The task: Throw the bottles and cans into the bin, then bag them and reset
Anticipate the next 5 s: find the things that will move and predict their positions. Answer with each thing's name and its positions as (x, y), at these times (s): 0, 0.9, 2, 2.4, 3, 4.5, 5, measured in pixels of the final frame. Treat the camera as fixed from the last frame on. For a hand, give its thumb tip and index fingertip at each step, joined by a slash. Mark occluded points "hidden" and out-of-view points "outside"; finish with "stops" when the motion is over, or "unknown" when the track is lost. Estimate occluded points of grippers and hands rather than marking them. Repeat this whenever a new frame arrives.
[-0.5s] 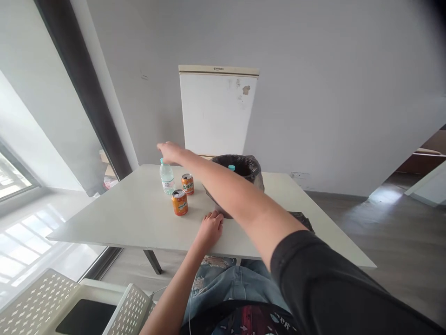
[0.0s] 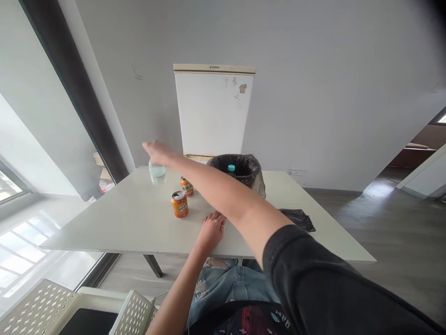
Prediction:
clear plastic bottle with teal cap: (157, 170) (244, 165) (245, 173) stops
orange soda can: (180, 205) (180, 205) (179, 208) (176, 191) hidden hidden hidden
right hand: (152, 160)/(151, 155) (246, 157)/(243, 151) (171, 203)/(171, 193) (180, 190)/(178, 176) (231, 171)/(238, 165) (176, 188)/(177, 186) (177, 185)/(181, 177)

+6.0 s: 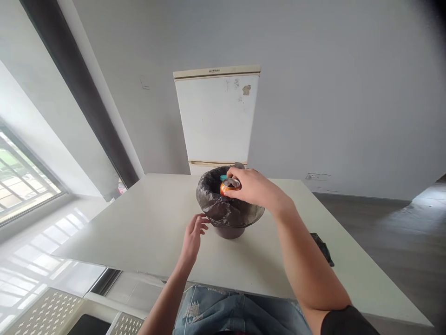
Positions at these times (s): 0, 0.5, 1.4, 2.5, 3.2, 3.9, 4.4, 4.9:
orange soda can: (229, 188) (238, 194) (238, 194) hidden hidden hidden hidden (227, 162)
black trash bag with rubbish: (227, 205) (228, 188) (234, 180) (221, 180) (224, 173) (225, 179) (229, 169) (228, 164)
left hand: (202, 215)/(206, 216) (198, 176)/(199, 179) (203, 172)/(198, 161) (205, 171)/(205, 170) (200, 153)/(198, 153) (191, 182)/(189, 176) (206, 148)/(213, 151) (187, 144)/(187, 147)
right hand: (227, 190)/(229, 181) (256, 171)/(248, 169) (263, 158)/(260, 153) (254, 168)/(249, 170) (260, 162)/(258, 166) (271, 171)/(271, 159) (254, 153)/(249, 157) (273, 138)/(265, 146)

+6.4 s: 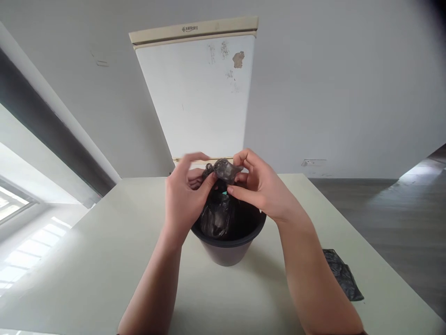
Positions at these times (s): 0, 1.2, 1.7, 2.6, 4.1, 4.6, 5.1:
black trash bag with rubbish: (220, 203) (217, 211) (217, 209) (216, 203) (334, 167) (430, 226) outside
empty black trash bag: (342, 274) (342, 274) (342, 274) (342, 274) (342, 274) (342, 274) (330, 274)
left hand: (218, 175)/(215, 164) (221, 174)/(210, 195) (216, 172)/(215, 190) (194, 172)/(192, 171) (196, 190)/(209, 183) (184, 172)/(185, 156) (326, 294)/(327, 267)
right hand: (226, 188)/(239, 172) (219, 189)/(224, 188) (230, 187)/(243, 193) (249, 190)/(252, 194) (418, 157)/(341, 129) unknown

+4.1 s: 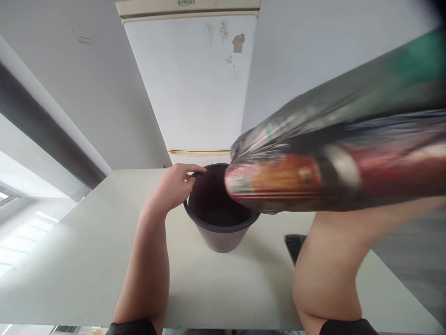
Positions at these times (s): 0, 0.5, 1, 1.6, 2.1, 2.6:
black trash bag with rubbish: (334, 154) (418, 209) outside (316, 230) (314, 243) (318, 243)
empty black trash bag: (295, 248) (295, 248) (321, 258) outside hidden hidden
left hand: (194, 180)/(207, 173) (181, 161)/(182, 145) (317, 275)/(318, 251) outside unknown

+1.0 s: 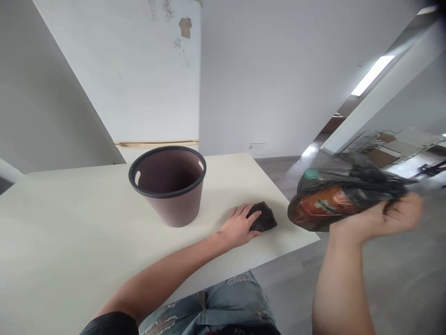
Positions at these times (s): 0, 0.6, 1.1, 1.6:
black trash bag with rubbish: (338, 198) (255, 197) (256, 207) (258, 206)
empty black trash bag: (261, 217) (241, 287) hidden hidden
left hand: (259, 230)/(260, 213) (216, 297)/(217, 302) unknown
right hand: (382, 190)/(379, 198) (269, 190)/(262, 189) (239, 213)/(233, 211) (248, 214)/(238, 204)

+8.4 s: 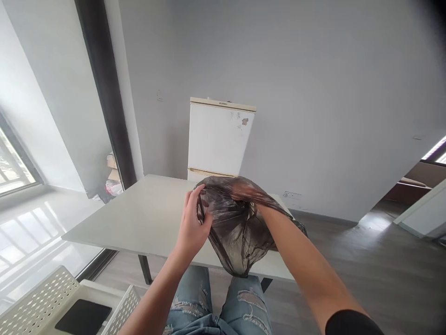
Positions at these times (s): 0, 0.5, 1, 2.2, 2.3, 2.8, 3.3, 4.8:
empty black trash bag: (238, 223) (218, 219) (218, 221) (225, 205) (226, 205) (223, 210) (224, 211) hidden
left hand: (205, 214)/(206, 187) (185, 208)/(182, 187) (191, 205)/(183, 197) (202, 205)/(203, 198) (201, 207)/(201, 198) (208, 220)/(201, 203) (206, 232)/(207, 218) (192, 214)/(195, 216)

